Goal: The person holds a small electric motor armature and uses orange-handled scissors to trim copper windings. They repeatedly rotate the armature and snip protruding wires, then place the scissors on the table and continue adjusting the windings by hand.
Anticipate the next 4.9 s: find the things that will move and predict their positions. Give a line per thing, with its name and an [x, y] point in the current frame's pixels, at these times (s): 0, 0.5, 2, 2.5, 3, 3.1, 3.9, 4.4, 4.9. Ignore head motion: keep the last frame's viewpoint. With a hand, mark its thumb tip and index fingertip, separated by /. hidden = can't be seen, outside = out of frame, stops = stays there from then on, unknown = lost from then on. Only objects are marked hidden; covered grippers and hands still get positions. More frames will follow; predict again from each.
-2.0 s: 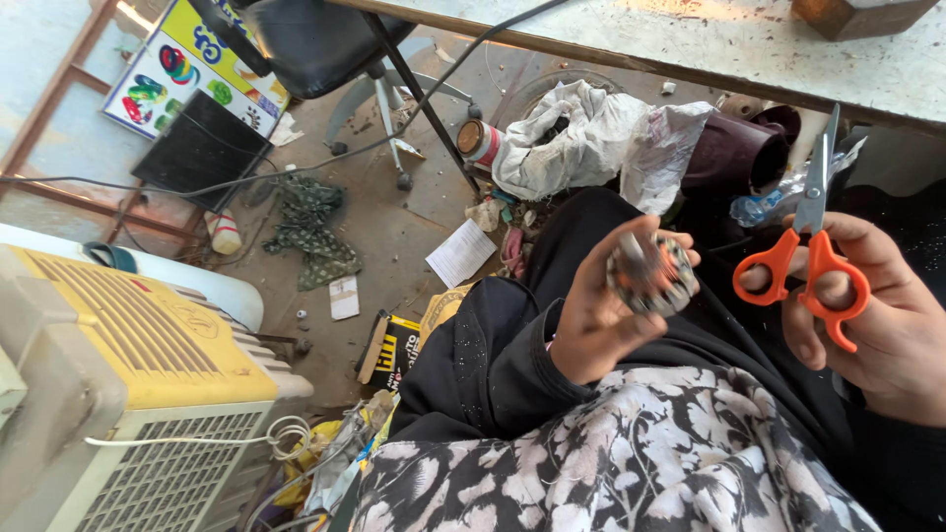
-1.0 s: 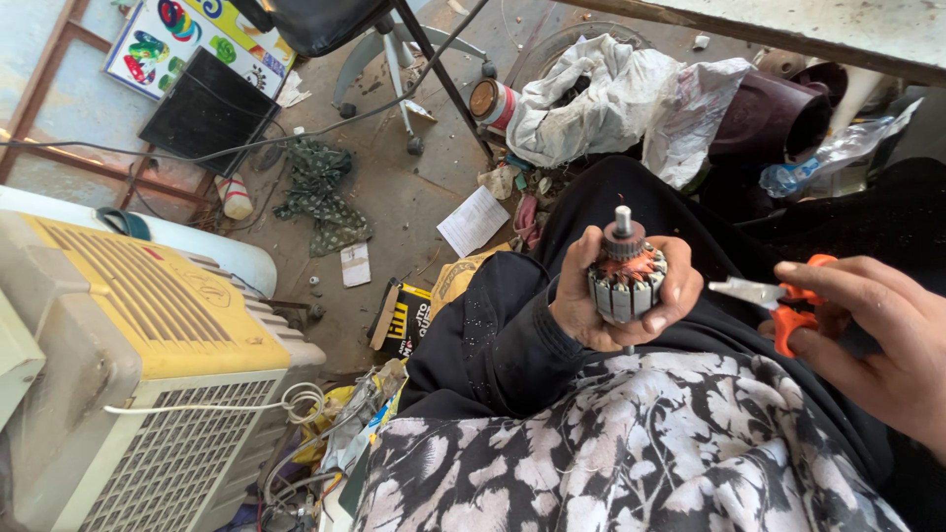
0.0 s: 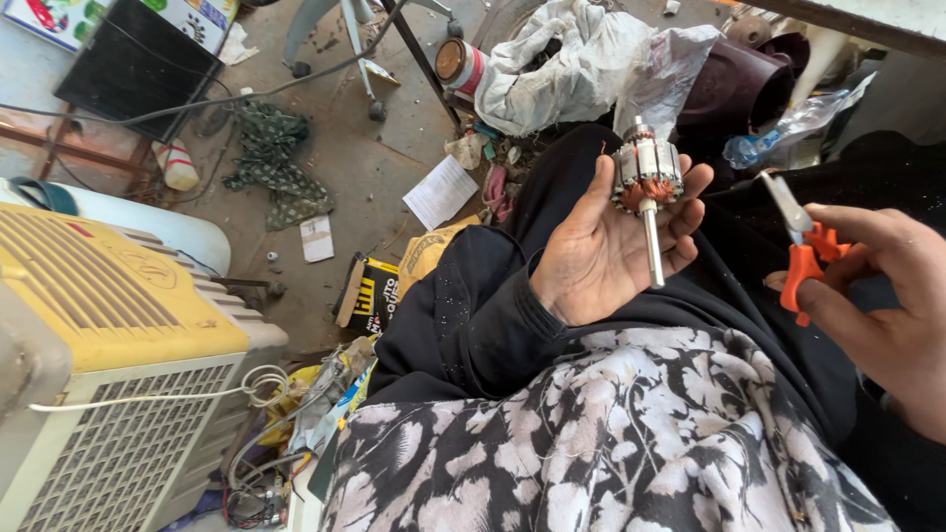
copper-wound motor armature: [646, 177] [652, 194] [628, 235] [636, 237] [650, 225] [654, 222] [660, 223] [651, 222] [650, 221]
orange-handled scissors: [803, 239] [792, 240] [772, 266] [747, 277] [740, 271] [742, 268] [751, 264] [749, 258] [748, 248]
left hand: [601, 158]/[683, 168] [598, 169]/[672, 198] [647, 275]/[664, 191] [683, 307]/[663, 187] [691, 281]/[668, 162] [686, 270]/[663, 157] [637, 209]/[683, 166] [604, 175]/[701, 176] [604, 176]/[696, 173]
right hand: [799, 280]/[814, 211] [796, 283]/[807, 217] [775, 311]/[781, 232] [760, 341]/[762, 241] [753, 333]/[750, 242] [756, 329]/[755, 242] [760, 320]/[764, 240] [757, 314]/[758, 235] [762, 303]/[765, 224]

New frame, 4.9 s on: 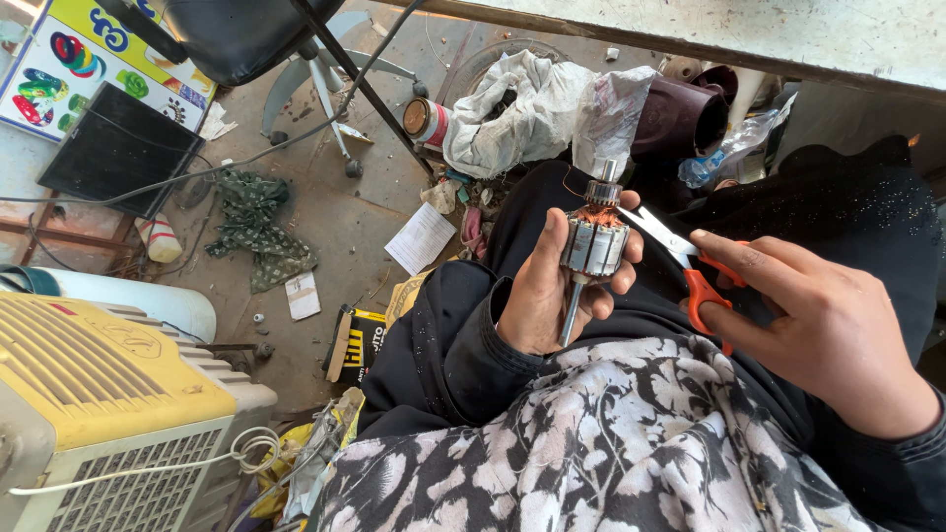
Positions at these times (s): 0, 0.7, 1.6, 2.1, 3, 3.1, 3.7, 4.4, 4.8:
copper-wound motor armature: [594, 241] [594, 245] [594, 262] [587, 252] [592, 277] [596, 280] [604, 274] [628, 271] [588, 254]
orange-handled scissors: [689, 257] [687, 257] [675, 259] [677, 250] [675, 259] [677, 261] [691, 253] [669, 245] [677, 237]
left hand: [546, 206]/[630, 195] [547, 214]/[623, 192] [547, 215]/[646, 214] [551, 210]/[653, 214] [571, 287]/[638, 217] [587, 298]/[637, 218] [617, 279]/[642, 273] [594, 228]/[629, 286] [558, 225]/[618, 266]
right hand: [709, 306]/[699, 234] [706, 306]/[697, 232] [685, 282]/[687, 226] [685, 281]/[682, 221] [684, 300]/[688, 218] [685, 299]/[690, 219] [703, 293]/[707, 220] [678, 262]/[681, 207] [688, 267]/[686, 205]

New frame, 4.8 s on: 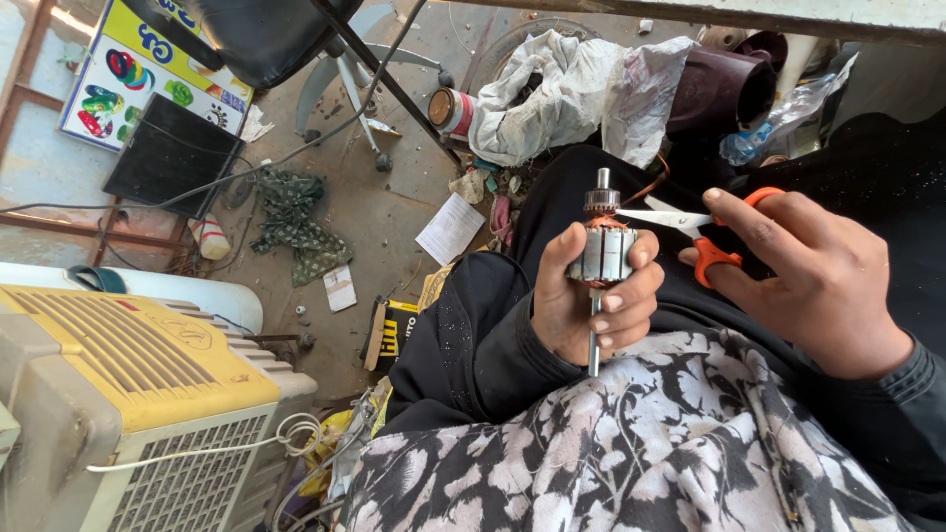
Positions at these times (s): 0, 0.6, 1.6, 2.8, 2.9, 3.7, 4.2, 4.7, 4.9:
copper-wound motor armature: [602, 248] [612, 254] [613, 267] [652, 266] [650, 265] [638, 259] [634, 253] stops
orange-handled scissors: [699, 226] [701, 238] [711, 241] [775, 233] [779, 233] [756, 238] [754, 236] [731, 243] [734, 245]
left hand: [569, 219]/[633, 260] [607, 249]/[655, 253] [578, 239]/[636, 299] [614, 269]/[660, 205] [612, 271]/[655, 204] [613, 276]/[632, 194] [616, 277]/[624, 193] [632, 281]/[617, 189] [650, 276]/[622, 199]
right hand: [712, 258]/[708, 192] [719, 279]/[715, 211] [725, 268]/[722, 204] [803, 263]/[795, 198] [803, 261]/[796, 200] [761, 264]/[767, 197] [758, 273]/[762, 199] [747, 271]/[741, 203] [743, 275]/[744, 212]

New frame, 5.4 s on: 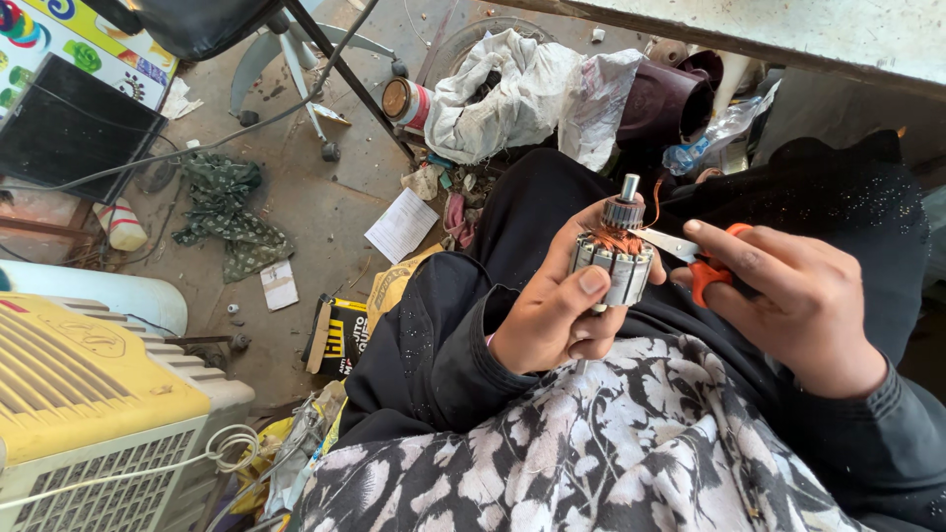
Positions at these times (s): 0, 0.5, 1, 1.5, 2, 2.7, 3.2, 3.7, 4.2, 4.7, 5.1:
copper-wound motor armature: [613, 263] [609, 252] [600, 246] [604, 249] [623, 264] [608, 248] [617, 252] [616, 255] [608, 249] [594, 244] [598, 236]
orange-handled scissors: [693, 256] [697, 244] [698, 245] [695, 248] [694, 247] [697, 242] [707, 247] [692, 261] [693, 265] [697, 251] [640, 277]
left hand: [598, 270]/[624, 199] [582, 247]/[621, 188] [596, 260]/[596, 183] [602, 263]/[594, 184] [589, 238]/[652, 216] [590, 245]/[607, 179] [609, 262]/[612, 183] [593, 241]/[636, 192] [599, 248]/[612, 180] [617, 277]/[588, 177] [633, 266]/[592, 191]
right hand: [700, 276]/[691, 222] [712, 267]/[698, 215] [704, 266]/[703, 215] [703, 268]/[701, 216] [700, 258]/[693, 217] [706, 266]/[698, 217] [720, 282]/[708, 213] [713, 295]/[696, 239] [722, 300]/[694, 238] [699, 284]/[711, 219] [649, 324]/[655, 237]

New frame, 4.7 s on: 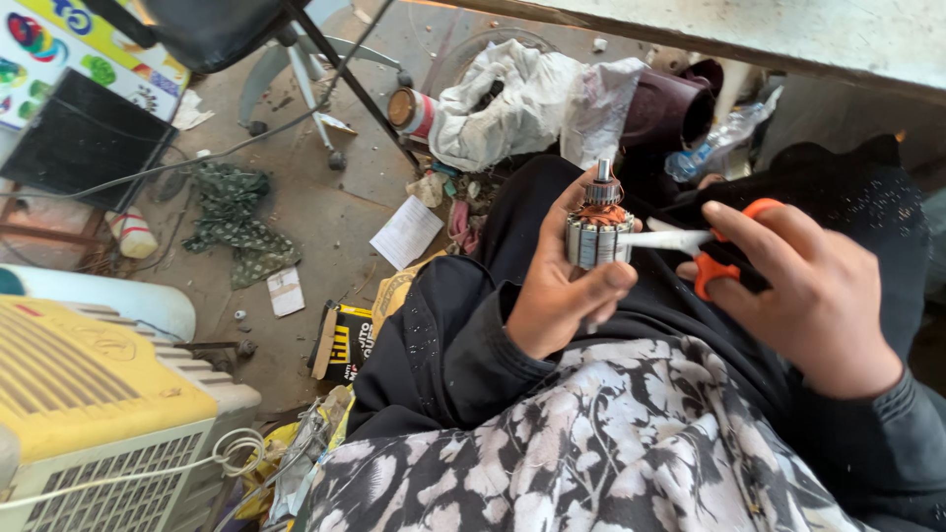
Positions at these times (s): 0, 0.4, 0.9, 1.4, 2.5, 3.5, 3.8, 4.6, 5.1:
copper-wound motor armature: [599, 236] [602, 229] [613, 256] [618, 256] [603, 235] [610, 248] [615, 251] [621, 273] [629, 276]
orange-handled scissors: [699, 244] [644, 270] [619, 321] [610, 325] [690, 270] [704, 276] [718, 279] [715, 303] [696, 278]
left hand: [621, 267]/[592, 172] [637, 259]/[597, 185] [629, 299]/[627, 207] [632, 305]/[632, 213] [589, 254]/[605, 170] [609, 250]/[626, 168] [614, 257]/[635, 184] [615, 292]/[652, 212] [613, 262]/[673, 221]
right hand: [702, 276]/[713, 212] [652, 317]/[658, 231] [673, 319]/[645, 323] [645, 359]/[596, 324] [710, 322]/[691, 249] [725, 328]/[706, 250] [738, 321]/[715, 249] [747, 349]/[706, 276] [713, 313]/[691, 257]

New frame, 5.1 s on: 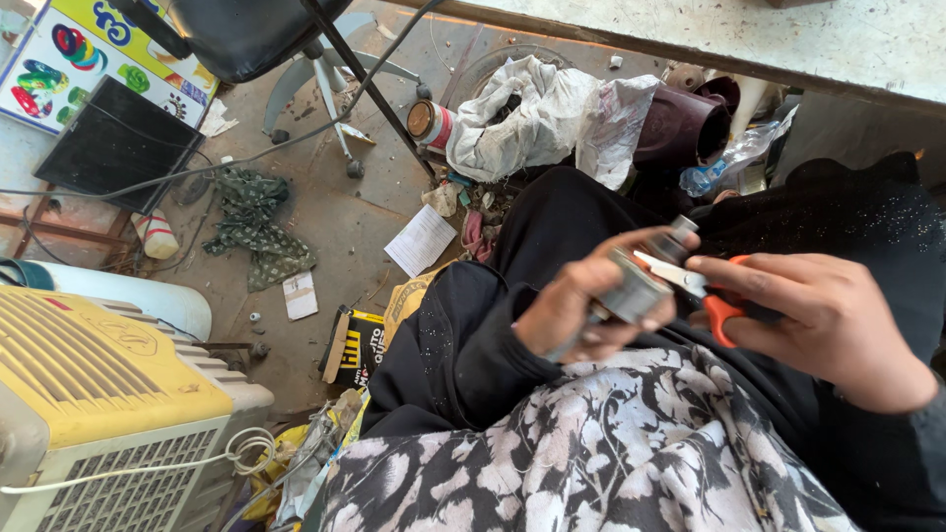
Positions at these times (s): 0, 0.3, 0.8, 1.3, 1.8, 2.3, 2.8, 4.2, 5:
copper-wound motor armature: [636, 284] [634, 275] [630, 264] [630, 263] [630, 262] [634, 265] [638, 285] [640, 271] [627, 253]
orange-handled scissors: [702, 288] [711, 288] [731, 293] [731, 293] [727, 288] [730, 292] [713, 287] [716, 294] [716, 287]
left hand: [620, 269]/[680, 231] [629, 280]/[664, 216] [629, 274]/[647, 201] [630, 274]/[643, 200] [638, 280]/[643, 199] [652, 297]/[654, 205] [635, 286]/[670, 225] [655, 308]/[671, 230] [644, 280]/[643, 202]
right hand: [719, 323]/[697, 267] [741, 333]/[709, 265] [746, 333]/[724, 265] [746, 334]/[722, 263] [743, 327]/[724, 264] [751, 333]/[723, 263] [729, 318]/[704, 258] [733, 334]/[708, 266] [744, 334]/[720, 265]

